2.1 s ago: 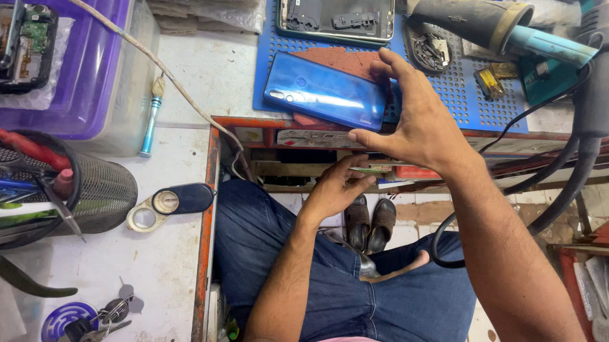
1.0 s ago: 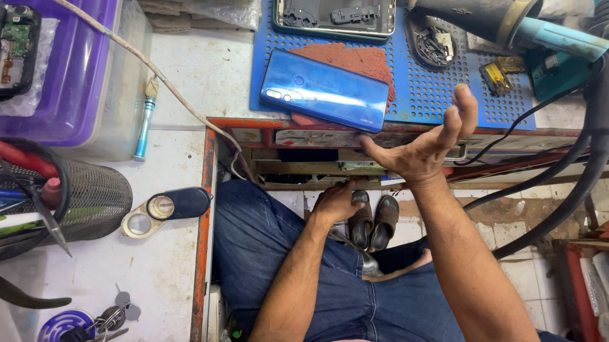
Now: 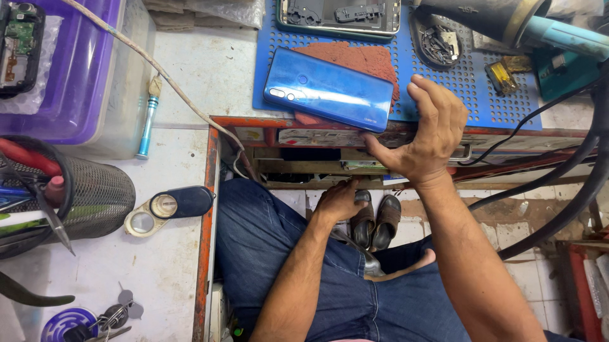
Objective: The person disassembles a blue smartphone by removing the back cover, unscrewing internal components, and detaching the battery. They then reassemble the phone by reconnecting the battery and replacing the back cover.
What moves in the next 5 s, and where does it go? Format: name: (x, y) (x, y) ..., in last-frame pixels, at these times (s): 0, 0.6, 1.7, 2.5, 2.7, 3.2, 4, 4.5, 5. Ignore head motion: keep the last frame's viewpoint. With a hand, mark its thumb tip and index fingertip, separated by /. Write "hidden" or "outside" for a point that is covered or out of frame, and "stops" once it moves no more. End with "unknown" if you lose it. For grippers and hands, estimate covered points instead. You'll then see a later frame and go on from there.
blue smartphone body: (328, 90) (325, 91) (319, 127) (311, 124) (317, 122) (322, 128) (319, 123) stops
blue phone back cover: (328, 89) (325, 90) (319, 127) (311, 124) (317, 122) (322, 128) (319, 123) stops
thin metal pry blade: hidden hidden hidden hidden (370, 35) (343, 62) (350, 93) (358, 118) (373, 151)
left hand: (365, 204)/(357, 177) (367, 175)/(362, 148) (322, 134)/(308, 101) (313, 119)/(303, 93) (318, 120)/(308, 92) (327, 124)/(314, 94) (325, 121)/(312, 93) stops
right hand: (361, 129)/(411, 84) (351, 136)/(370, 48) (433, 9)/outside unknown

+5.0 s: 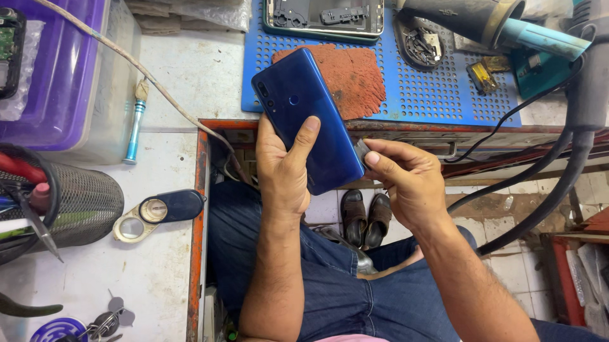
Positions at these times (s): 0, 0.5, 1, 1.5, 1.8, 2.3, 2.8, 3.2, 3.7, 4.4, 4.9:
blue smartphone body: (308, 122) (307, 118) (306, 124) (305, 132) (306, 134) (307, 135) (301, 137) (339, 124) (359, 129) (352, 113) (342, 115)
blue phone back cover: (308, 122) (307, 118) (305, 125) (304, 133) (305, 135) (305, 136) (299, 137) (335, 124) (355, 130) (347, 115) (328, 112)
thin metal pry blade: (363, 150) (369, 159) (372, 161) (371, 169) (369, 173) (355, 194) hidden hidden hidden (384, 110) (400, 88)
left hand: (314, 120)/(300, 96) (315, 120)/(293, 97) (313, 125)/(290, 88) (314, 134)/(312, 98) (312, 132)/(312, 98) (277, 131)/(312, 99) (292, 167)/(286, 104) (240, 216)/(300, 104) (334, 140)/(342, 119) (333, 130)/(330, 94) (300, 124)/(317, 96)
right hand: (373, 157)/(370, 143) (373, 169)/(371, 155) (377, 170)/(376, 158) (378, 174)/(373, 163) (375, 181)/(373, 169) (360, 200)/(360, 187) (368, 176)/(368, 166) (414, 122)/(409, 115) (405, 70)/(400, 62) (395, 111)/(392, 104) (407, 94)/(413, 87)

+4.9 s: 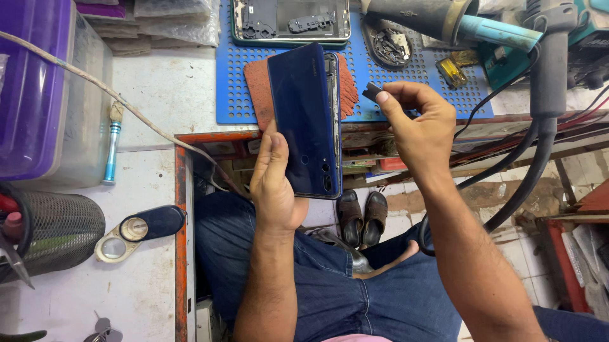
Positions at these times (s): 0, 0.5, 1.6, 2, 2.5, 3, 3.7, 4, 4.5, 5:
blue smartphone body: (312, 125) (332, 151) (317, 143) (309, 117) (295, 107) stops
blue phone back cover: (303, 122) (332, 150) (320, 115) (317, 94) (299, 84) (295, 84) (292, 88) stops
light blue precision screwdriver: (113, 142) (113, 142) (113, 142) (113, 142) (113, 142) (113, 142) (113, 142) (113, 142) (113, 142) (124, 154)
left hand: (274, 136)/(290, 107) (299, 144)/(321, 122) (220, 138)/(295, 111) (270, 116)/(283, 105) (297, 148)/(220, 82) (302, 159)/(211, 97) (229, 117)/(201, 99) (225, 115)/(205, 100) (221, 114)/(207, 100) (217, 120)/(202, 108)
right hand: (379, 98)/(384, 90) (379, 131)/(349, 111) (375, 110)/(362, 92) (359, 111)/(340, 93) (344, 106)/(320, 82) (335, 113)/(314, 80) (313, 123)/(310, 97) (164, 184)/(113, 166) (126, 197)/(111, 183) (117, 210)/(99, 196)

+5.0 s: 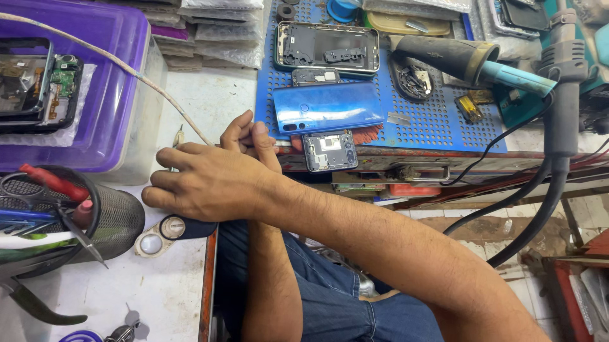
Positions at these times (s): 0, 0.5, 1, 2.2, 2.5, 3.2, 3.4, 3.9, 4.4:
light blue precision screwdriver: (177, 152) (407, 99) (385, 102) (377, 103) (380, 102) (379, 101) (380, 100) (382, 107) (382, 100)
left hand: (260, 129)/(246, 117) (344, 186)/(314, 141) (341, 175)/(317, 140) stops
right hand: (166, 202)/(154, 188) (413, 92)/(445, 65) (391, 100)/(413, 76) (361, 113)/(390, 70) (364, 111)/(397, 72) (366, 119)/(404, 70) (366, 113)/(404, 67) (364, 117)/(402, 74) (376, 116)/(413, 77)

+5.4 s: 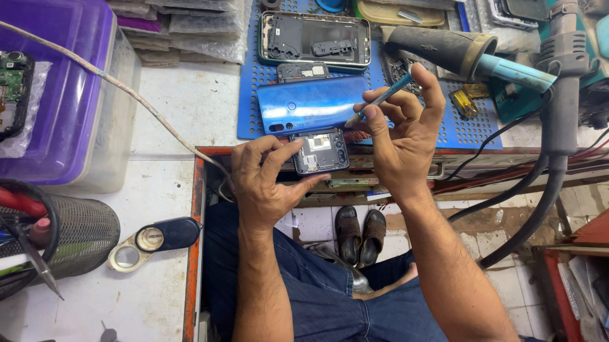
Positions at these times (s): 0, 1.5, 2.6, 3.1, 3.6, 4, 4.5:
light blue precision screwdriver: (383, 99) (390, 136) (366, 141) (370, 141) (369, 146) (375, 146) (379, 147)
left hand: (327, 178)/(299, 143) (328, 182)/(300, 147) (328, 181)/(299, 146) (328, 181)/(300, 145) (351, 176)/(340, 163) (350, 177)/(339, 163) (349, 177)/(336, 159)
right hand: (370, 112)/(416, 77) (377, 150)/(424, 116) (355, 161)/(388, 129) (354, 156)/(392, 117) (355, 162)/(400, 125) (362, 159)/(404, 127) (365, 161)/(412, 135)

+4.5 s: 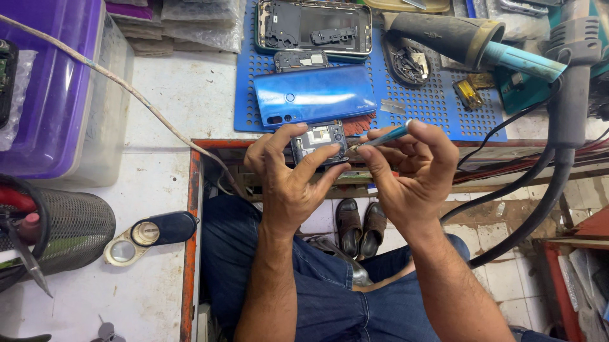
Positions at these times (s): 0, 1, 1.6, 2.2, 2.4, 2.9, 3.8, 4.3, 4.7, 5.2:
light blue precision screwdriver: (379, 140) (388, 138) (375, 126) (361, 125) (352, 136) (343, 128) (344, 128) (349, 128) (377, 118) (401, 123)
left hand: (348, 170)/(334, 152) (346, 169)/(335, 160) (336, 176)/(297, 142) (326, 172)/(305, 146) (326, 171)/(305, 145) (326, 169)/(309, 146) (327, 171)/(318, 149) (326, 173)/(316, 151) (332, 176)/(308, 143) (332, 206)/(318, 188)
right hand: (364, 154)/(413, 126) (381, 150)/(438, 125) (365, 141)/(418, 112) (351, 139)/(394, 107) (337, 146)/(380, 111) (334, 143)/(369, 101) (333, 143)/(370, 100) (336, 144)/(374, 102) (370, 127)/(419, 87) (391, 133)/(453, 100)

